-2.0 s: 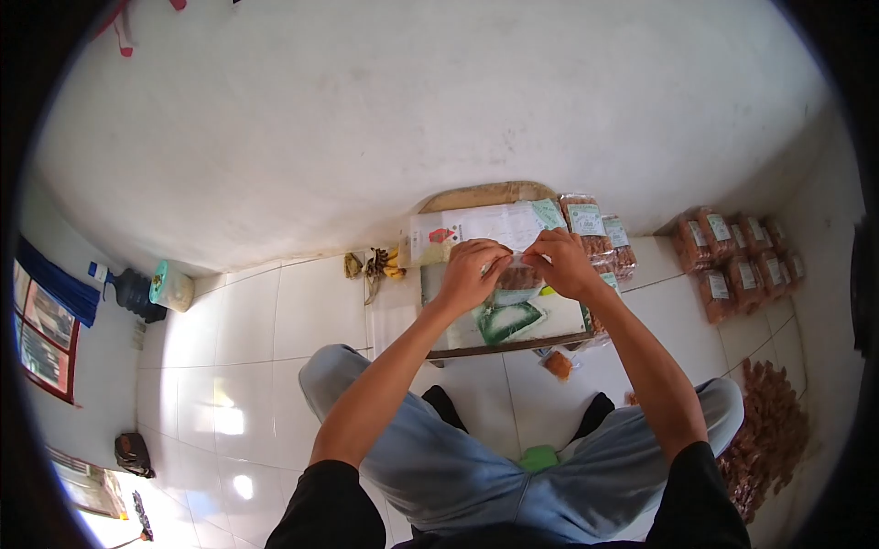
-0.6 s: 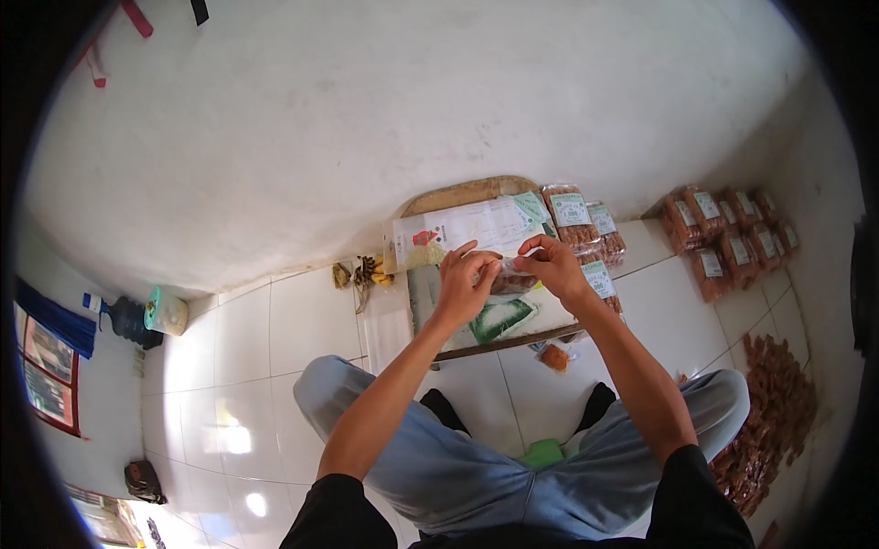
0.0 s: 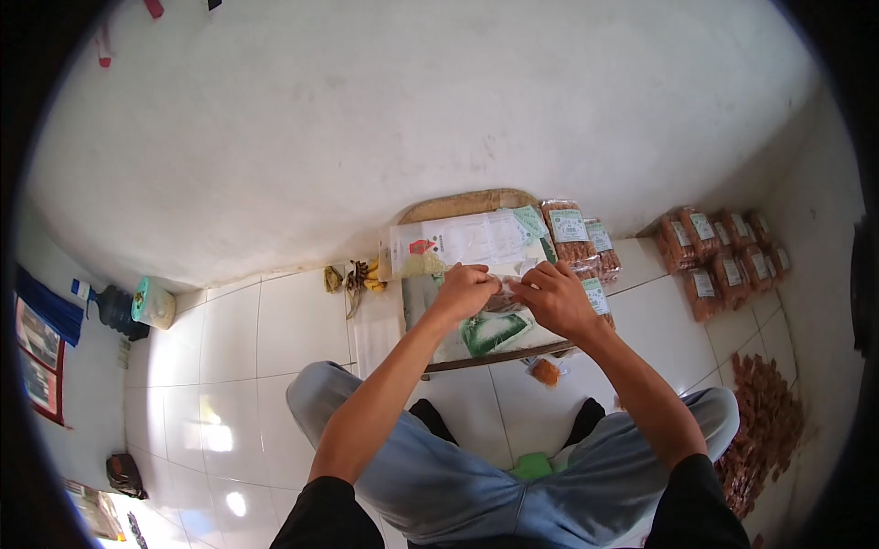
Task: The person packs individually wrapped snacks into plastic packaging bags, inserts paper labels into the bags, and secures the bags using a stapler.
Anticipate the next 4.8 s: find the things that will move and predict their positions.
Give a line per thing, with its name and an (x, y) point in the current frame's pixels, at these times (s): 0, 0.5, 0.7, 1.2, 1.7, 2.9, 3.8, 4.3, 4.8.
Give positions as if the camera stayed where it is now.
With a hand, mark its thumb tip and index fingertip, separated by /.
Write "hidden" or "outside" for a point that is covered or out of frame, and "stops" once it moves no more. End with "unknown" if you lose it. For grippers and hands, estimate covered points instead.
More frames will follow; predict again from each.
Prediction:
filled labelled snack bag: (504, 298) (508, 305) (511, 318) (498, 325) (478, 323) stops
left hand: (496, 285)/(492, 290) (505, 312)/(500, 305) (501, 317)/(497, 312) (489, 325)/(486, 328) (479, 342)/(466, 337) (486, 367)/(480, 367) (479, 373)/(466, 372) (480, 367)/(477, 365) (491, 367)/(487, 365)
right hand: (521, 297)/(516, 287) (528, 310)/(521, 304) (522, 318)/(517, 314) (522, 343)/(514, 330) (507, 358)/(501, 339) (503, 355)/(502, 369) (506, 365)/(503, 375) (508, 352)/(502, 369) (511, 356)/(504, 373)

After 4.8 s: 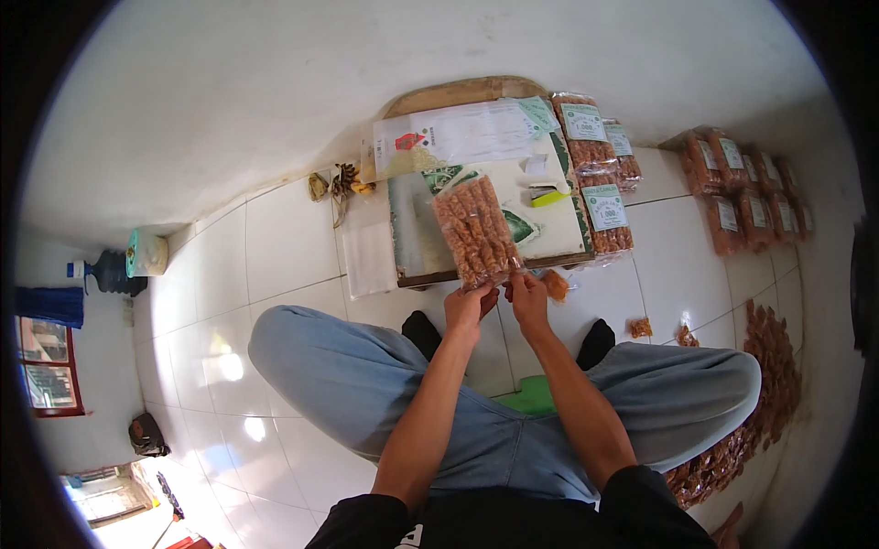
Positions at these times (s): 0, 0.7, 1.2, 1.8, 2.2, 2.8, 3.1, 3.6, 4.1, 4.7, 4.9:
yellow-green stapler: (548, 196) (548, 196) (548, 196) (548, 196) (566, 210) (533, 291) (529, 288) (527, 285) (545, 271) stops
left hand: (490, 281)/(486, 278) (496, 280)/(493, 276) (501, 277)/(496, 274) (506, 277)/(500, 274) (507, 275)/(501, 273) (508, 273)/(504, 269) (508, 271)/(504, 267) (510, 270)/(504, 264) (510, 271)/(506, 266) (489, 281)/(484, 280) (491, 281)/(487, 278)
right hand: (514, 269)/(505, 287) (515, 271)/(508, 288) (514, 272)/(513, 289) (544, 208)/(540, 171) (562, 218)/(568, 214) (534, 272)/(527, 279) (531, 268)/(519, 279) (525, 269)/(519, 278) (517, 268)/(524, 271) (522, 266)/(530, 270) (525, 266)/(533, 269)

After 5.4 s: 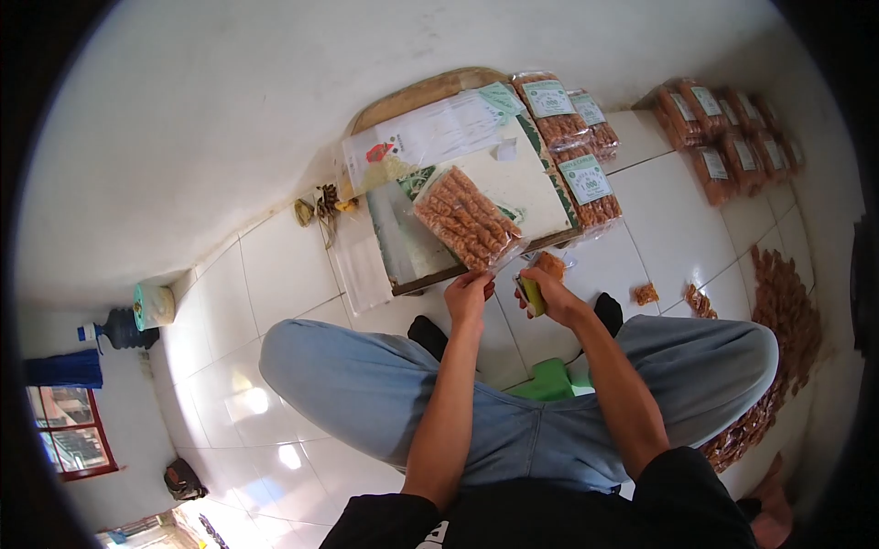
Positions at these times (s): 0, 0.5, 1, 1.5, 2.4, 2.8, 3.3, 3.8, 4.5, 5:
filled labelled snack bag: (468, 221) (463, 222) (461, 222) (461, 221) (459, 220) (460, 222) (467, 249) (482, 228) (530, 175) (615, 115)
yellow-green stapler: (532, 294) (512, 286) (508, 286) (505, 286) (539, 275) (516, 211) stops
left hand: (488, 273)/(485, 270) (486, 275)/(486, 271) (483, 278)/(483, 274) (480, 276)/(483, 276) (476, 273)/(479, 274) (482, 271)/(469, 274) (449, 287)/(411, 280) (412, 146)/(409, 170) (474, 110)/(485, 145) (501, 180)/(479, 166)
right hand: (522, 269)/(517, 284) (503, 268)/(497, 277) (497, 268)/(495, 282) (495, 267)/(489, 279) (533, 255)/(526, 269) (512, 217)/(520, 190) (482, 250)/(469, 217) (495, 240)/(485, 219) (573, 212)/(565, 195) (633, 136)/(636, 135)

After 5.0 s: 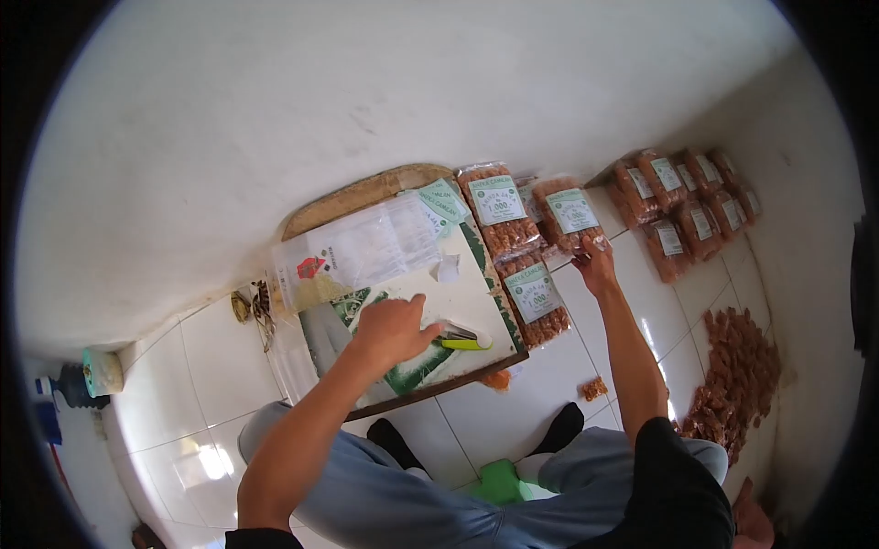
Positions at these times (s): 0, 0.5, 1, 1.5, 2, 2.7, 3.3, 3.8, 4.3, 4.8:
filled labelled snack bag: (570, 215) (547, 207) (541, 211) stops
single empty clear plastic bag: hidden hidden hidden hidden (419, 225) (416, 226) (373, 238) (329, 251) (242, 324) (206, 325)
pack of plastic bags with red logo: (356, 253) (356, 253) (356, 253) (356, 253) (354, 250) (357, 249) (342, 271) (381, 259) (393, 240) (374, 248)
left hand: (441, 326)/(417, 302) (433, 352)/(409, 330) (441, 380)/(422, 357) (441, 397)/(421, 369) (449, 422)/(435, 391) (469, 435)/(457, 403) (419, 390)/(397, 355) (353, 230)/(363, 233) (215, 269)/(223, 283) (188, 274)/(202, 298)
right hand: (587, 235)/(591, 231) (565, 226)/(578, 233) (441, 233)/(454, 226) (416, 238)/(434, 233) (434, 224)/(442, 222) (435, 214)/(436, 207) (388, 189)/(392, 186) (323, 242)/(318, 231) (484, 218)/(521, 187) (455, 218)/(495, 201)

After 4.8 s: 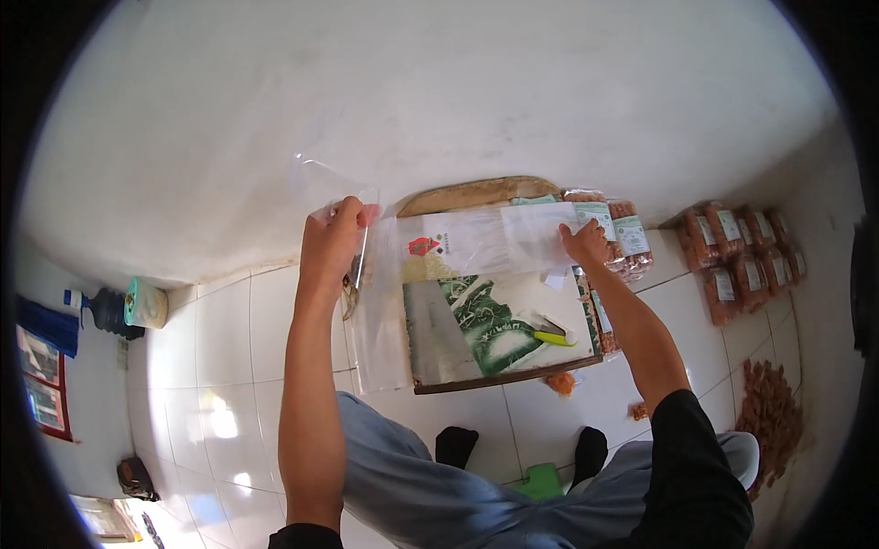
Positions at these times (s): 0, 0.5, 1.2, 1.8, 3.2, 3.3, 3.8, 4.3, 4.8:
single empty clear plastic bag: (360, 254) (365, 249) (358, 249) (343, 246) (330, 261) (337, 257) (437, 175) (535, 259) (504, 338)
pack of plastic bags with red logo: (488, 240) (493, 242) (490, 235) (456, 237) stops
left hand: (358, 203)/(363, 229) (359, 206)/(363, 230) (353, 197)/(358, 217) (333, 197)/(349, 215) (314, 206)/(323, 223) (324, 204)/(333, 222) (440, 212)/(441, 247) (521, 227)/(528, 255) (458, 311)/(453, 302)
right hand: (560, 229)/(593, 222) (556, 240)/(577, 238) (569, 211)/(575, 202) (483, 229)/(501, 219) (520, 223)/(530, 211) (519, 217)/(532, 207) (554, 161)/(515, 179) (592, 335)/(582, 314) (545, 370)/(539, 366)

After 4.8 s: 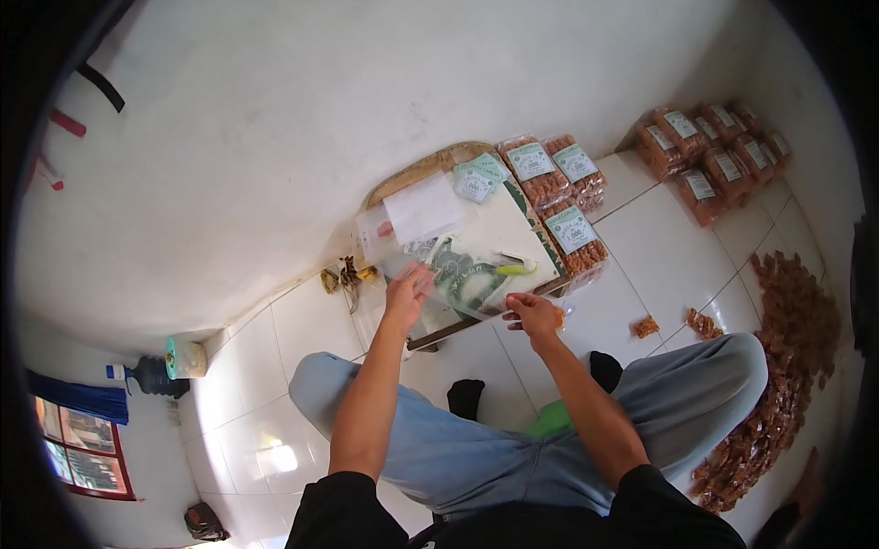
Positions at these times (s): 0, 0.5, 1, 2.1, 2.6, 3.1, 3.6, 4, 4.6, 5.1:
single empty clear plastic bag: (464, 279) (464, 288) (469, 291) (462, 289) (463, 286) (464, 289) (459, 284) (450, 286) (447, 284) (439, 286)
left hand: (418, 266)/(417, 262) (406, 289)/(408, 297) (426, 288)/(428, 287) (409, 284)/(405, 296) (410, 281)/(409, 292) (407, 282)/(409, 294) (413, 287)/(412, 286) (420, 294)/(418, 290) (424, 295)/(426, 287) (413, 291)/(415, 294)
right hand: (509, 297)/(506, 297) (518, 295)/(518, 327) (521, 303)/(514, 301) (527, 298)/(534, 303) (518, 305)/(529, 303) (518, 309)/(527, 315) (522, 301)/(524, 298) (534, 289)/(498, 282) (470, 322)/(474, 283) (462, 318)/(469, 279)

